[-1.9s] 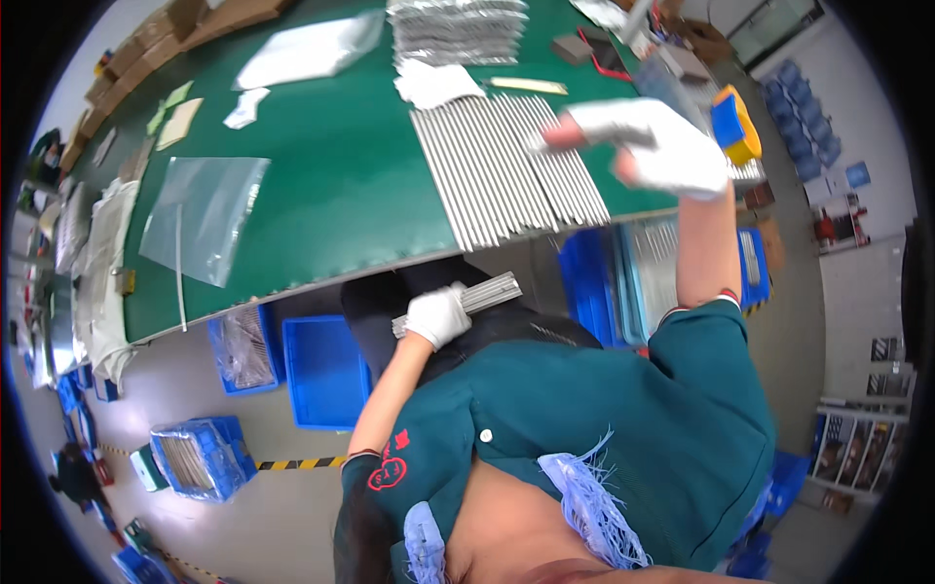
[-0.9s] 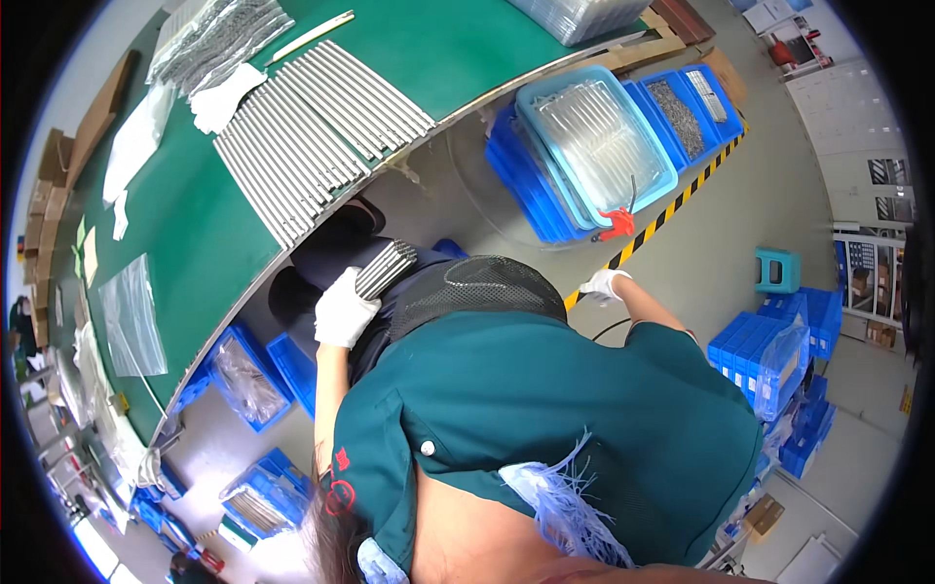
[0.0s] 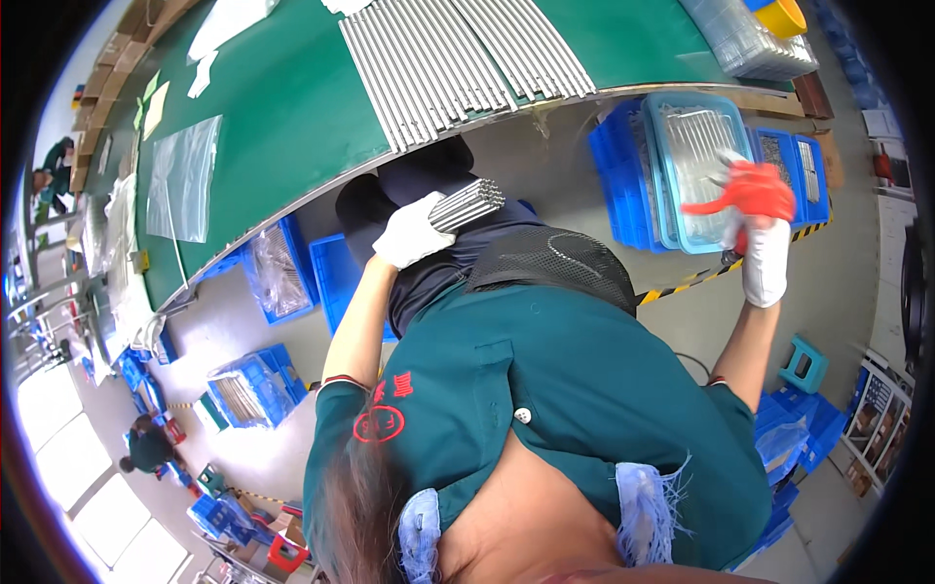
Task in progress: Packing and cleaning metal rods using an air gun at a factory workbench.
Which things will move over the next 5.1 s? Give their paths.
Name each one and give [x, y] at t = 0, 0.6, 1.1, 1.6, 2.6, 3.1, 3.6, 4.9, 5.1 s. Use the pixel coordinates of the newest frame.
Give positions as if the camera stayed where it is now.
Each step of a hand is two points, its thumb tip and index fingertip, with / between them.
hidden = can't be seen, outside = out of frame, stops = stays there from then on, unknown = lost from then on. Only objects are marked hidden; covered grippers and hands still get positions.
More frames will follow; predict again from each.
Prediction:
red air gun: [755, 194] [597, 197] [590, 209] [597, 193] [599, 196] [600, 208] [604, 204] [600, 205] [597, 200]
right hand: [750, 205]/[733, 183] [591, 214]/[584, 196] [589, 226]/[587, 225] [592, 211]/[599, 213] [593, 211]/[600, 214] [595, 223]/[606, 232] [600, 217]/[611, 228] [595, 220]/[604, 230] [593, 217]/[600, 229]

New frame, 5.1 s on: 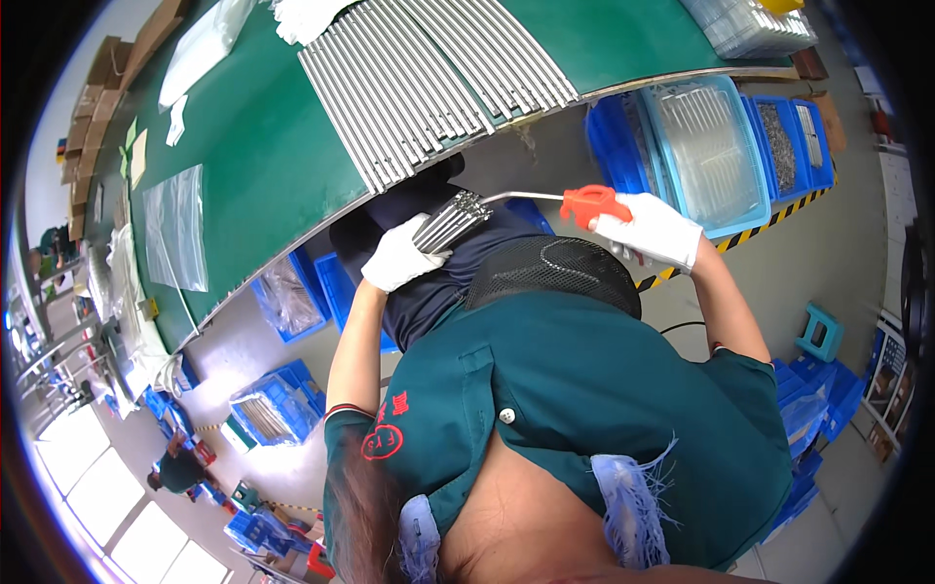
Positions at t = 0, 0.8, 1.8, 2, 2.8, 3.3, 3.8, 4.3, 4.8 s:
red air gun: [592, 204] [586, 199] [596, 211] [596, 219] [605, 222] [610, 216] [679, 194] [697, 237] [700, 227]
right hand: [588, 225]/[597, 232] [583, 223]/[593, 233] [591, 230]/[604, 239] [593, 231]/[606, 243] [602, 241]/[616, 250] [606, 238]/[619, 247] [673, 201]/[668, 213] [692, 240]/[704, 240] [694, 223]/[717, 222]

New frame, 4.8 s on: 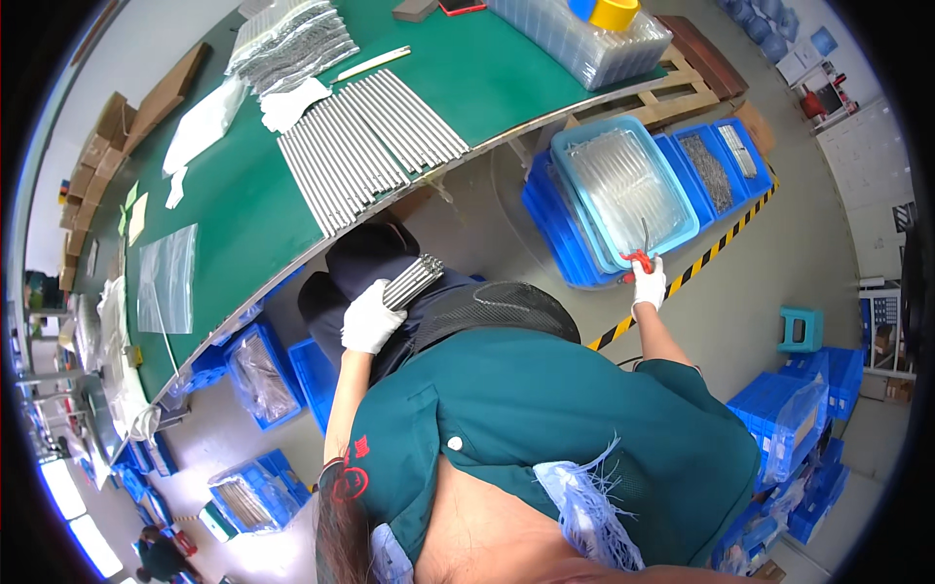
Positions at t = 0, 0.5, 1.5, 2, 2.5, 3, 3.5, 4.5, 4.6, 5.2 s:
bundle of metal rods: [408, 285] [410, 283] [392, 285] [356, 320] [356, 336] [371, 346] [381, 360] [377, 349] [375, 345] [373, 340]
left hand: [401, 302]/[393, 293] [407, 302]/[397, 290] [398, 295]/[383, 284] [380, 331]/[359, 321] [379, 337]/[356, 329] [391, 349]/[372, 343] [391, 353]/[374, 350] [385, 346]/[363, 341] [387, 345]/[365, 339] [386, 338]/[366, 334]
right hand: [631, 260]/[655, 254] [632, 268]/[643, 262] [416, 282]/[403, 265] [369, 333]/[333, 302] [350, 354]/[327, 329] [356, 359]/[335, 333] [367, 362]/[338, 347] [367, 356]/[342, 338] [364, 355]/[339, 333] [333, 298]/[332, 309]

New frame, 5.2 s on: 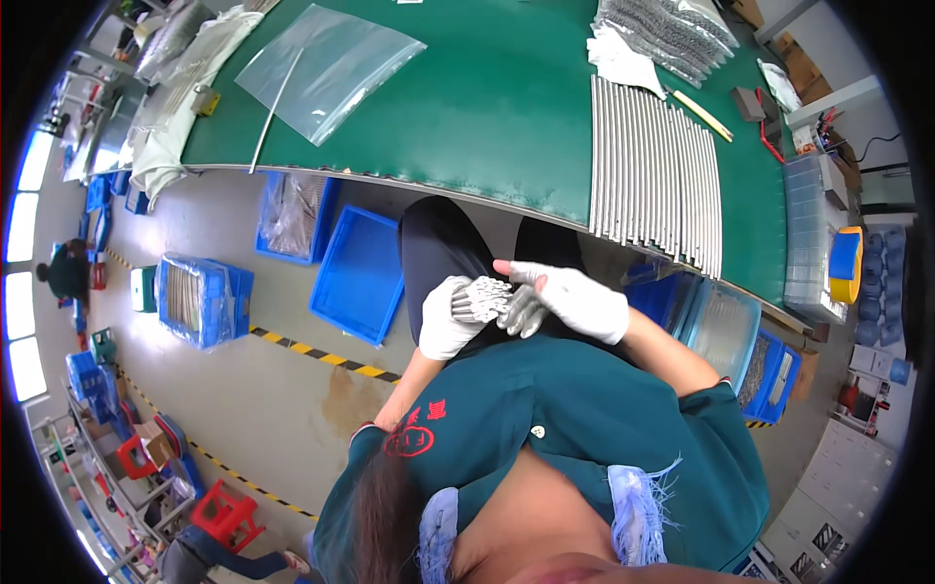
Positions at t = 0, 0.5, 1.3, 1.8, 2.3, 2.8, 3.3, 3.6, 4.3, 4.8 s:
bundle of metal rods: [481, 299] [473, 304] [483, 308] [494, 298] [507, 306] [474, 285] [452, 273] [459, 279] [478, 316] [488, 324]
left hand: [493, 308]/[478, 289] [491, 302]/[471, 289] [498, 298]/[485, 290] [498, 304]/[484, 290] [511, 310]/[511, 299] [395, 268]/[395, 240] [483, 282]/[461, 247] [490, 290]/[467, 256] [499, 316]/[478, 292] [499, 320]/[487, 296]
right hand: [536, 272]/[498, 261] [519, 128]/[477, 144] [591, 34]/[564, 24] [498, 241]/[487, 267] [513, 316]/[518, 332] [500, 329]/[482, 311] [450, 330]/[434, 302] [503, 263]/[489, 234] [500, 342]/[463, 288] [502, 323]/[470, 303]

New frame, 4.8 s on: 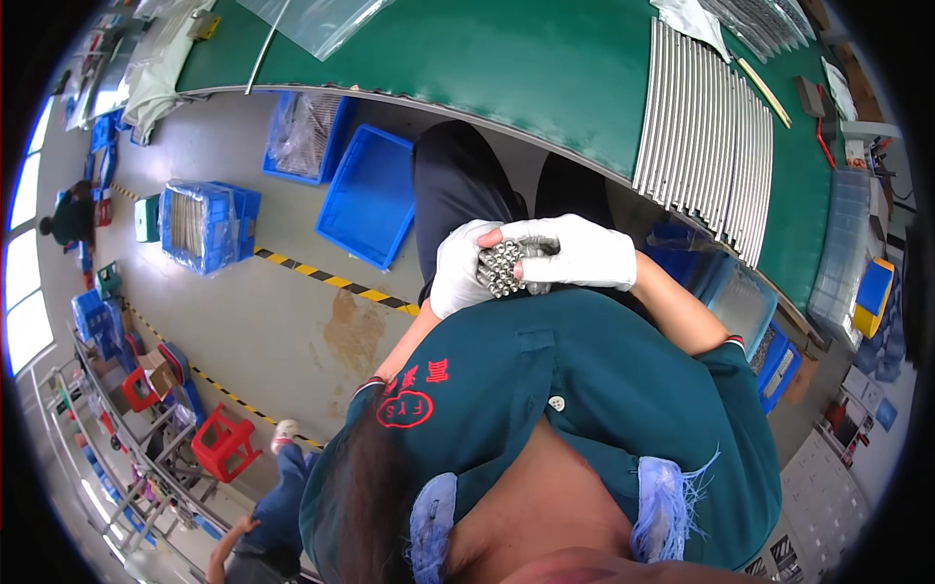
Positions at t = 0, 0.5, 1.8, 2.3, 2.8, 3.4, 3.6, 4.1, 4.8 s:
bundle of metal rods: [501, 269] [446, 203] [467, 213] [495, 232] [462, 226] [479, 223] [465, 221] [471, 221] [478, 231]
cream utility knife: [764, 91] [764, 91] [764, 91] [764, 91] [766, 77] [762, 67] [747, 62] [768, 71] [768, 71]
left hand: [513, 263]/[504, 235] [478, 202]/[458, 180] [501, 226]/[487, 202] [518, 251]/[512, 221] [498, 231]/[485, 207] [509, 235]/[497, 208] [500, 230]/[486, 202] [504, 234]/[489, 204] [509, 243]/[495, 213]
right hand: [517, 274]/[484, 246] [663, 250]/[633, 228] [645, 265]/[646, 248] [766, 197]/[768, 175] [717, 74]/[719, 62] [760, 88]/[763, 85] [754, 90]/[757, 88] [685, 67]/[683, 58] [671, 50]/[681, 38]

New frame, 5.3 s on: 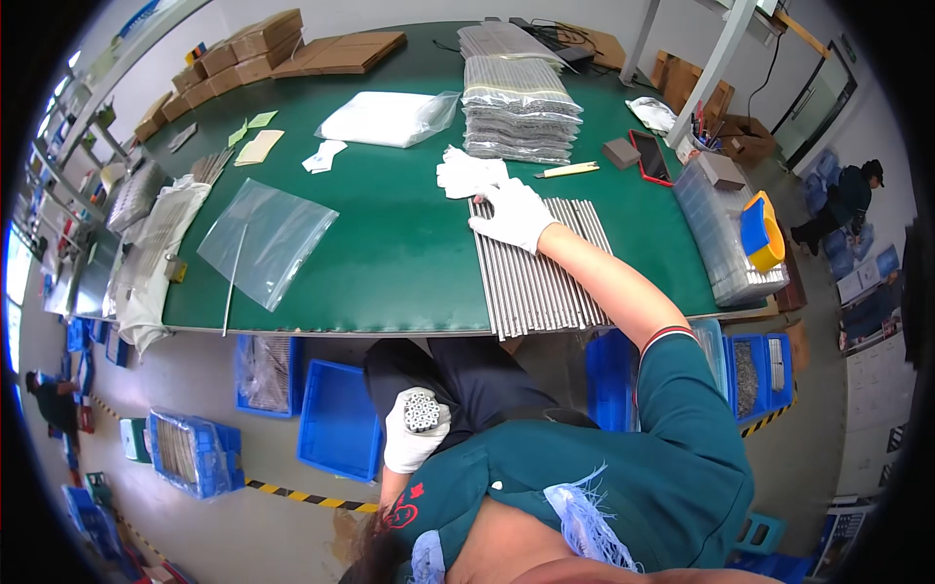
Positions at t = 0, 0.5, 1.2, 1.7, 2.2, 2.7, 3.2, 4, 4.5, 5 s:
row of metal rods: [544, 270] [544, 270] [544, 270] [544, 268] [557, 264] [557, 266] [576, 261] stops
right hand: [472, 223]/[481, 201] [475, 221]/[475, 197] [473, 221]/[473, 196] [516, 263]/[508, 217] [613, 257]/[608, 225] [474, 301]/[450, 262] [551, 295]/[539, 253] [526, 285]/[512, 245] [538, 247]/[535, 225] [475, 162]/[480, 171]

